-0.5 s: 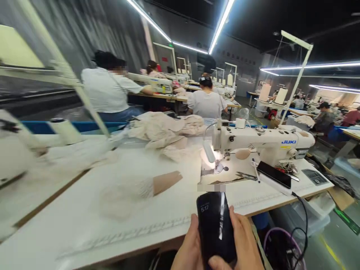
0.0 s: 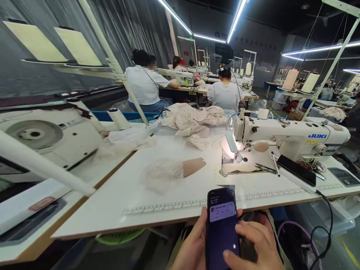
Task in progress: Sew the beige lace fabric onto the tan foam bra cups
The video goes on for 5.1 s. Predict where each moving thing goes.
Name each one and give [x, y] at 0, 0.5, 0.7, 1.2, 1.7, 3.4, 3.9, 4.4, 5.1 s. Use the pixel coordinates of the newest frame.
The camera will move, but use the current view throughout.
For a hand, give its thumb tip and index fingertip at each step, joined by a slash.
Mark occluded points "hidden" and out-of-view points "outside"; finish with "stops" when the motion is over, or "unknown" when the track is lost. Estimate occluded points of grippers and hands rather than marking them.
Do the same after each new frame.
black smartphone: [222, 227] [221, 230] [222, 225] [222, 224] [223, 224] hidden hidden hidden [333, 173]
beige lace fabric piece: [162, 175] [162, 175] [162, 175] [162, 175] [162, 175] [162, 175] [163, 175] [154, 174] [186, 207]
right hand: [234, 254]/[230, 233] [242, 245]/[231, 227] [240, 256]/[225, 247] [238, 253]/[226, 241] [238, 253]/[226, 241] unknown

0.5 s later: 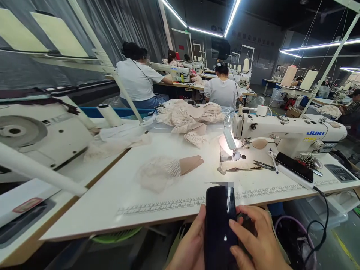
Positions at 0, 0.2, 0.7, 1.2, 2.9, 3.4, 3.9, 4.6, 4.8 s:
black smartphone: [220, 227] [222, 222] [221, 222] [221, 221] hidden hidden hidden [329, 169] [329, 169]
beige lace fabric piece: [159, 173] [159, 173] [159, 173] [159, 173] [159, 173] [154, 172] [146, 170] [177, 203] [190, 199]
left hand: [210, 203]/[232, 206] [208, 199]/[234, 203] [206, 199]/[232, 200] [207, 198]/[233, 199] unknown
right hand: [242, 241]/[231, 224] [239, 252]/[225, 243] [237, 249]/[225, 238] [237, 249]/[226, 238] unknown

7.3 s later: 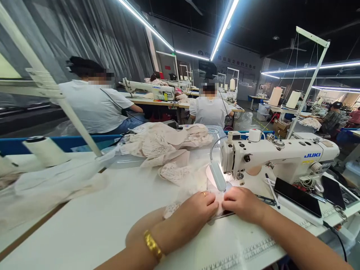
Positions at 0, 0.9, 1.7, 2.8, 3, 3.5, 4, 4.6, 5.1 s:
beige lace fabric piece: [202, 197] [203, 194] [208, 192] [204, 228] [206, 245] [208, 251] [211, 245] [224, 230] [231, 225]
tan foam bra cup: [215, 198] [215, 192] [216, 191] [208, 232] [209, 249] [213, 252] [216, 243] [223, 219] [227, 211]
left hand: [202, 210]/[210, 221] [218, 204]/[223, 207] [218, 195]/[223, 198] [197, 228]/[204, 224] [207, 234]/[211, 219] [200, 229]/[206, 221] [211, 222]/[215, 218] [198, 241]/[207, 246] [208, 237]/[218, 232]
right hand: [229, 203]/[228, 211] [233, 203]/[225, 206] [236, 202]/[231, 206] [215, 243]/[216, 223] [219, 258]/[216, 231] [223, 252]/[228, 213] [222, 252]/[231, 210] [226, 202]/[227, 210] [234, 200]/[229, 207]

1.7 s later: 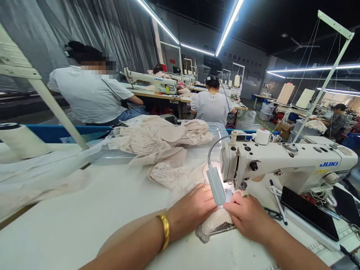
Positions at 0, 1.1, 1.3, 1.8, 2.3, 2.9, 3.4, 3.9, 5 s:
beige lace fabric piece: [205, 199] [197, 251] outside outside outside [221, 249] [229, 240] [228, 238] [223, 220]
tan foam bra cup: [214, 199] [202, 256] outside outside outside [221, 234] [226, 223] [224, 221] [221, 208]
left hand: [216, 204]/[221, 207] [186, 257]/[197, 245] [199, 269]/[206, 239] [190, 262]/[200, 243] [205, 250]/[211, 238] [189, 263]/outside [202, 253]/[214, 247] [200, 246]/[206, 249] unknown
right hand: [236, 212]/[230, 216] outside/[212, 241] outside/[211, 252] outside/[227, 228] outside/[230, 224] [225, 212]/[225, 221] [234, 209]/[228, 218] [238, 209]/[231, 216] [241, 205]/[234, 208]

